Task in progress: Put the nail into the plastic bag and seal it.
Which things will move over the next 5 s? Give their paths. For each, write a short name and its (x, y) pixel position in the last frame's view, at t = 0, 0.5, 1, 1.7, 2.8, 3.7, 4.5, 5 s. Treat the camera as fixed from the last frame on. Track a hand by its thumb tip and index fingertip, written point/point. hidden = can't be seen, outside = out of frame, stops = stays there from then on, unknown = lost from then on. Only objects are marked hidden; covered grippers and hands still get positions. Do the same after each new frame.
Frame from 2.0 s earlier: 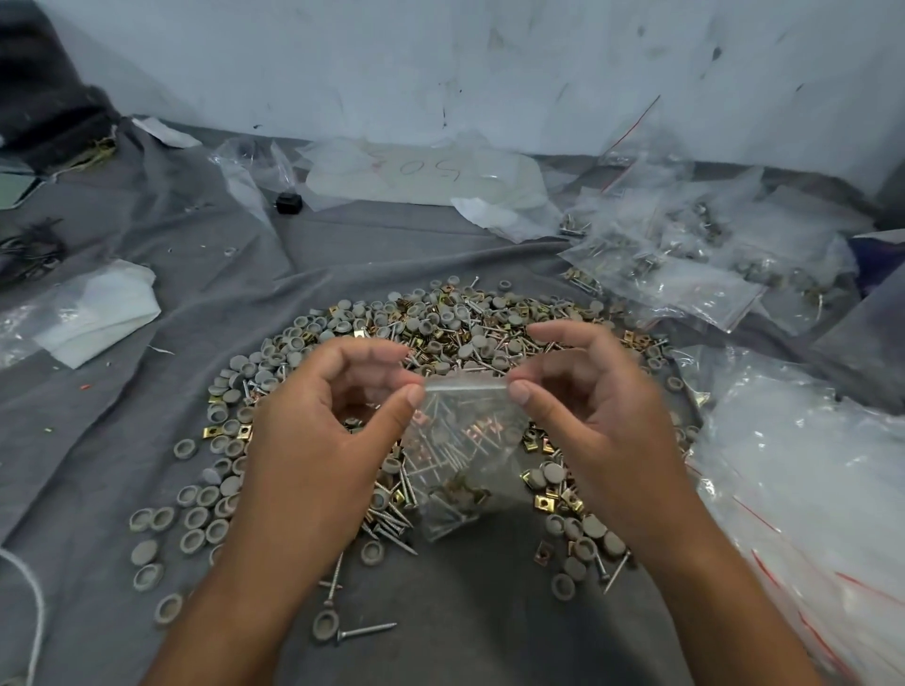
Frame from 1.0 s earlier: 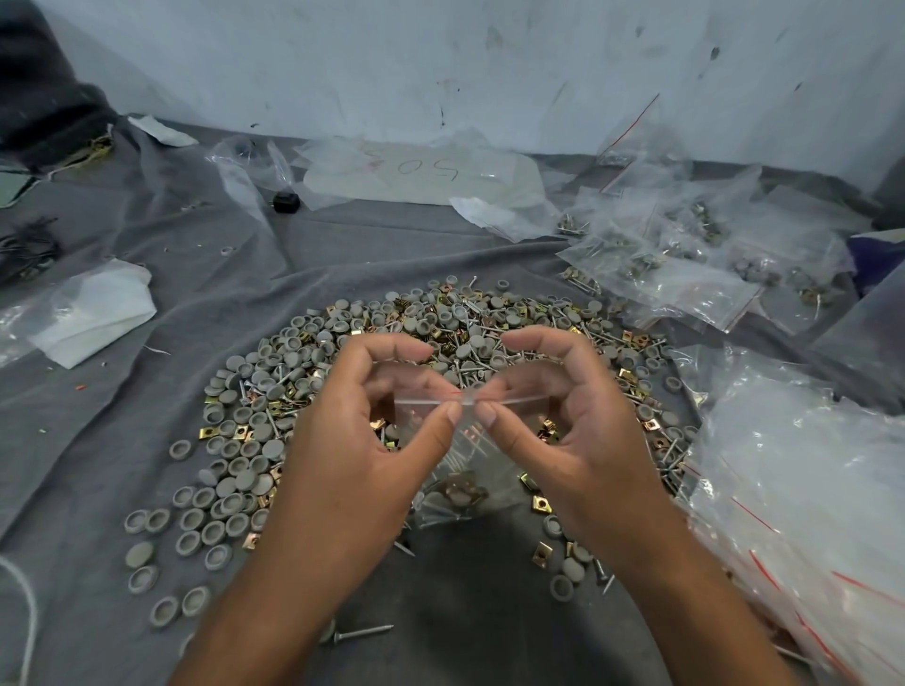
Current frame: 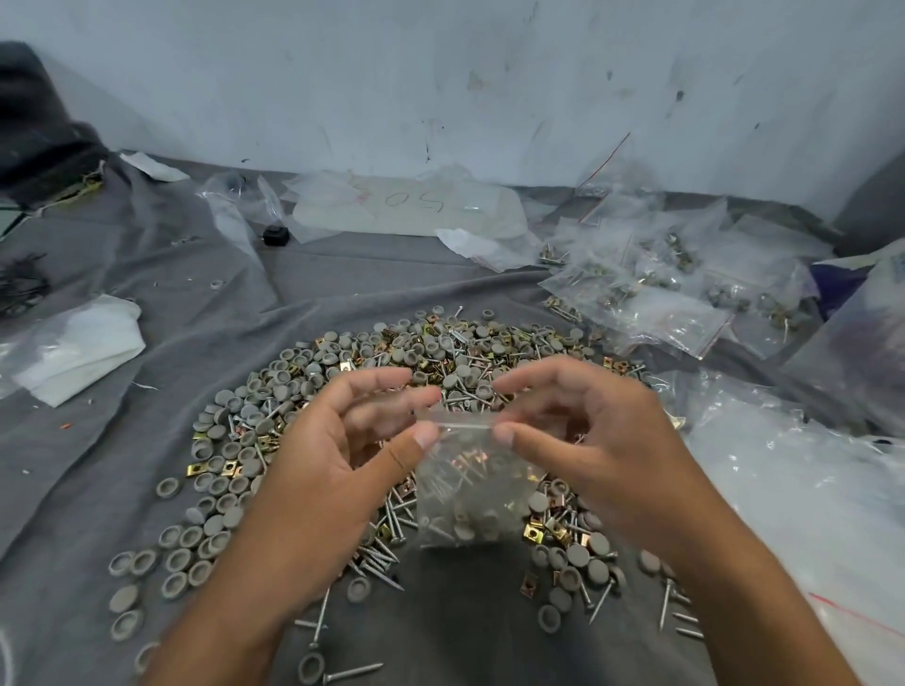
clear zip bag with red strip: hidden hidden hidden (599, 360) (463, 426) (389, 366) (412, 403) (322, 380)
left hand: (432, 442)/(419, 384) (403, 423)/(395, 376) (421, 434)/(410, 384) (494, 456)/(472, 393) (459, 422)/(440, 383) (382, 416)/(381, 348) (463, 475)/(452, 389) (368, 382)/(315, 312)
right hand: (490, 432)/(491, 386) (708, 320)/(698, 320) (793, 544)/(779, 532) (620, 302)/(580, 300) (469, 391)/(466, 409) (403, 519)/(402, 485) (445, 444)/(445, 417) (447, 492)/(448, 465)

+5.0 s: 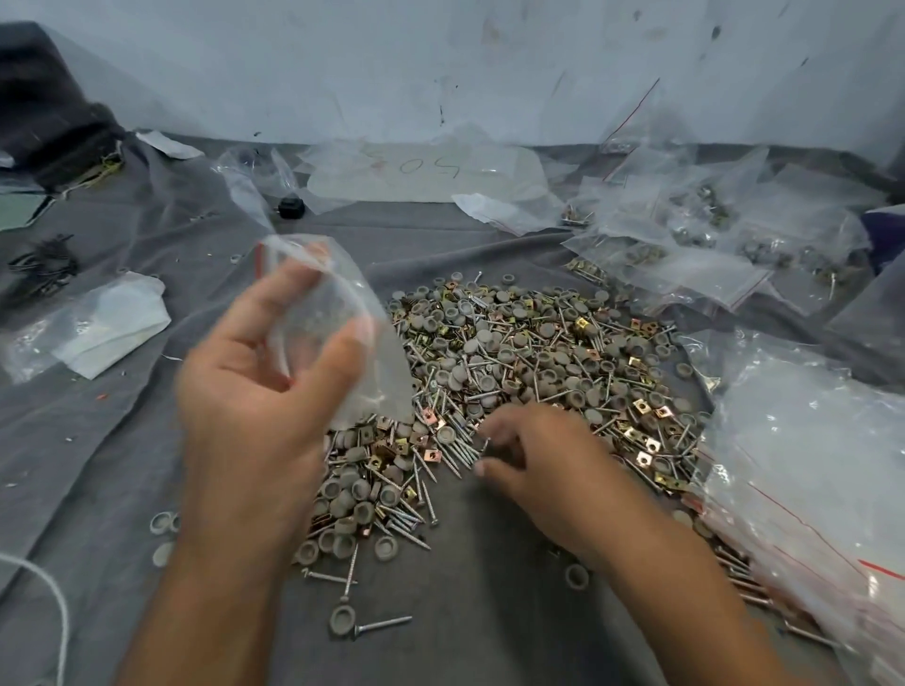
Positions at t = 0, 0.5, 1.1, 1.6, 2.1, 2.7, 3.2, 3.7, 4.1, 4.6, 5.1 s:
clear zip bag with red strip: (339, 337) (411, 395) (439, 414) (449, 416) (450, 417) (419, 397) (433, 406) stops
small bunch of silver nails: hidden (482, 439) (496, 392) (468, 381) (456, 378) hidden hidden hidden hidden hidden hidden
silver nail: hidden hidden hidden hidden hidden (472, 462) (470, 394) hidden hidden hidden hidden
left hand: (386, 336)/(329, 267) (450, 419)/(421, 341) (473, 440)/(446, 365) (491, 443)/(464, 371) (488, 438)/(466, 378) (457, 425)/(427, 350) (471, 436)/(442, 359) stops
right hand: (471, 455)/(471, 429) (486, 437)/(487, 439) (503, 398)/(503, 409) (478, 390)/(472, 392) (470, 392)/(456, 377) (486, 451)/(483, 454) (493, 398)/(491, 401) (524, 413)/(518, 389) (517, 386)/(505, 374) (530, 373)/(530, 365) (516, 404)/(518, 395)

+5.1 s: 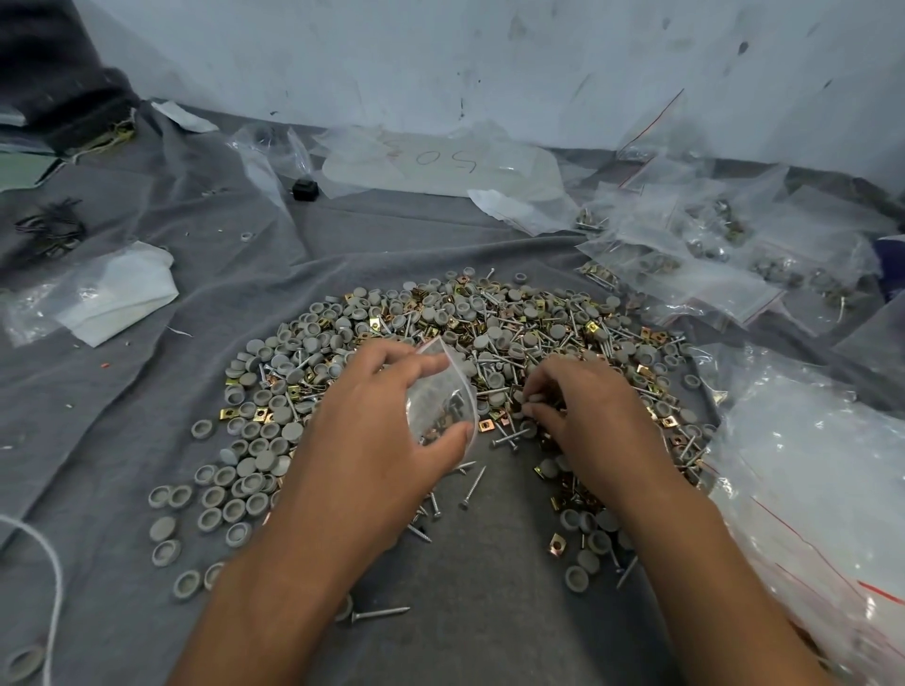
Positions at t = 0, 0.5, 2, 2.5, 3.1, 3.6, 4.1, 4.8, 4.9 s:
clear zip bag with red strip: (440, 397) (438, 396) (349, 364) (410, 382) (429, 388) (458, 409) (468, 423) (461, 411) (460, 411)
bunch of gray plastic caps: hidden hidden hidden hidden (555, 455) (559, 471) (488, 390) hidden hidden
left hand: (480, 428)/(452, 349) (478, 425)/(449, 342) (309, 322)/(332, 310) (442, 399)/(424, 340) (466, 417)/(450, 348) (494, 437)/(476, 362) (500, 444)/(483, 376) (498, 445)/(478, 364) (496, 444)/(475, 364)
right hand: (524, 402)/(527, 394) (514, 422)/(512, 409) (521, 430)/(512, 414) (508, 461)/(507, 450) (537, 475)/(540, 453) (546, 486)/(549, 473) (495, 390)/(508, 376) (518, 445)/(506, 416) (523, 433)/(514, 425)

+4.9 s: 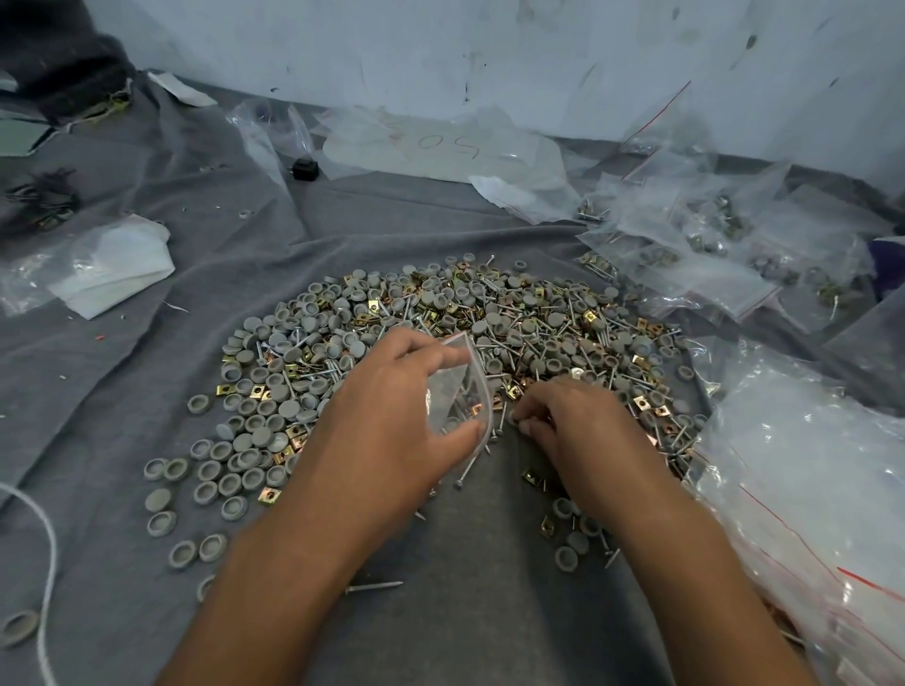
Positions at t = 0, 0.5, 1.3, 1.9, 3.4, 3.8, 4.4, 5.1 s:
clear zip bag with red strip: (458, 392) (459, 392) (423, 364) (427, 370) (435, 373) (450, 385) stops
bunch of brass clips: hidden hidden hidden hidden hidden (492, 353) (472, 366) (472, 372)
left hand: (493, 424)/(475, 346) (492, 422)/(476, 348) (460, 397)/(437, 321) (469, 399)/(447, 317) (476, 403)/(454, 324) (490, 413)/(474, 337) (487, 408)/(474, 334) (475, 410)/(477, 352)
right hand: (519, 418)/(511, 409) (506, 349)/(498, 322) (491, 401)/(473, 375) (496, 395)/(488, 387) (513, 385)/(500, 371) (488, 369)/(483, 349) (474, 377)/(485, 355) (450, 382)/(453, 351)

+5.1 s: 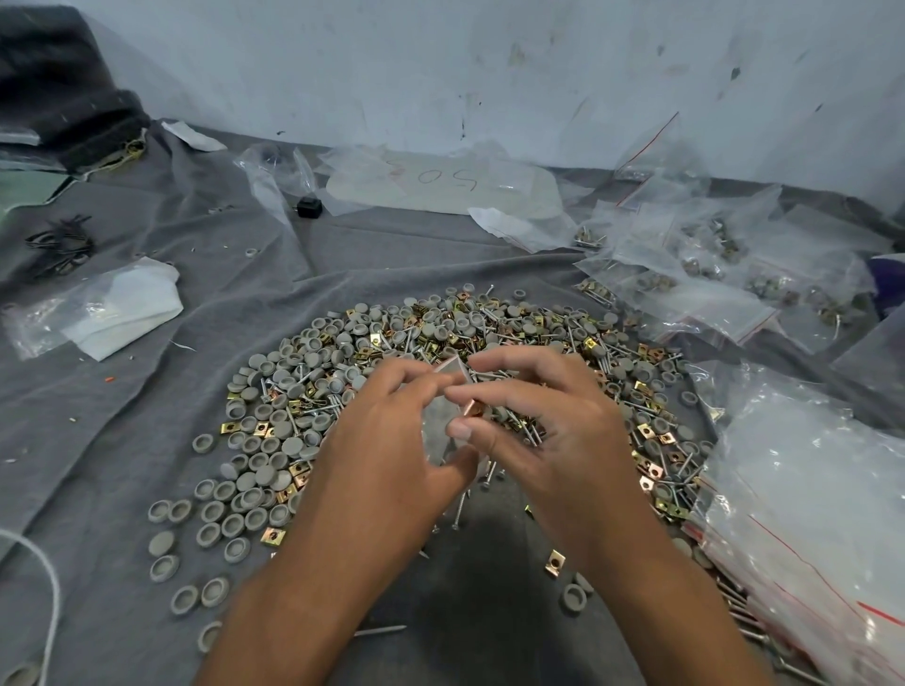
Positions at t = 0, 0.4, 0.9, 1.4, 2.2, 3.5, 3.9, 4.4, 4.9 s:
left hand: (475, 446)/(475, 387) (483, 444)/(469, 366) (481, 442)/(460, 362) (483, 445)/(469, 374) (474, 441)/(460, 365) (490, 406)/(480, 388) (481, 399)/(475, 389) (491, 413)/(479, 395) (525, 476)/(494, 380)
right hand: (449, 420)/(451, 388) (524, 392)/(518, 380) (490, 452)/(498, 443) (476, 404)/(482, 392) (501, 423)/(491, 408) (487, 398)/(492, 391) (491, 395)/(495, 387) (480, 402)/(473, 390) (501, 392)/(510, 372)

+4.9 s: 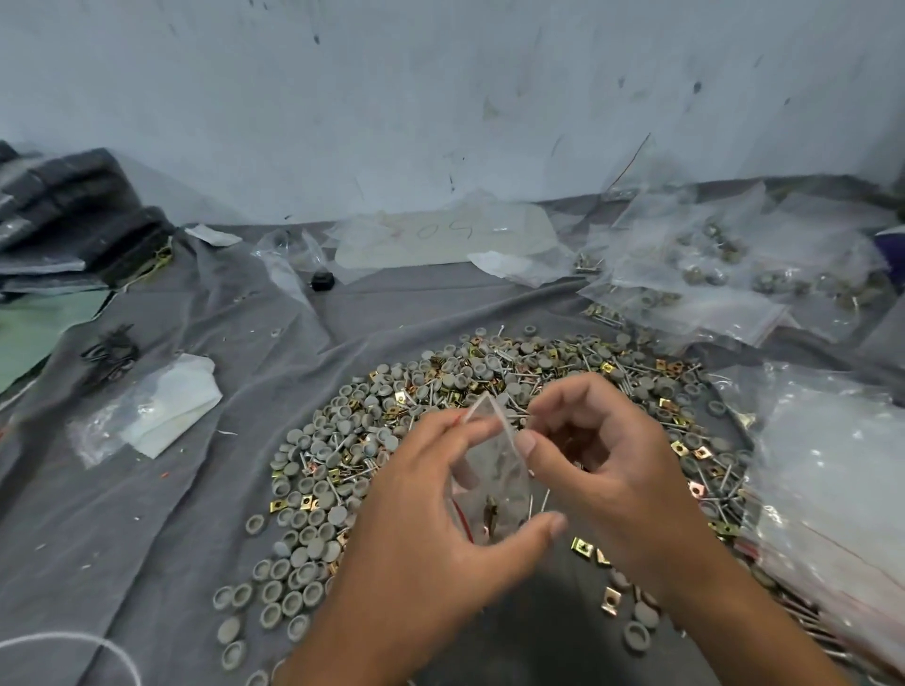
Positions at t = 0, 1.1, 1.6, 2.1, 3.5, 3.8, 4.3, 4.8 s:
clear zip bag with red strip: (488, 478) (511, 459) (508, 462) (514, 475) (529, 492) (527, 495) (527, 501) (575, 324)
left hand: (559, 518)/(516, 427) (458, 438)/(423, 392) (447, 434)/(406, 408) (484, 460)/(439, 395) (467, 462)/(465, 398) (476, 461)/(494, 408) (498, 481)/(473, 442) (412, 408)/(386, 372)
right hand: (523, 440)/(528, 420) (591, 390)/(567, 401) (564, 391)/(554, 408) (543, 414)/(537, 424) (564, 437)/(543, 437) (578, 427)/(542, 426) (542, 461)/(541, 444) (571, 226)/(577, 211)

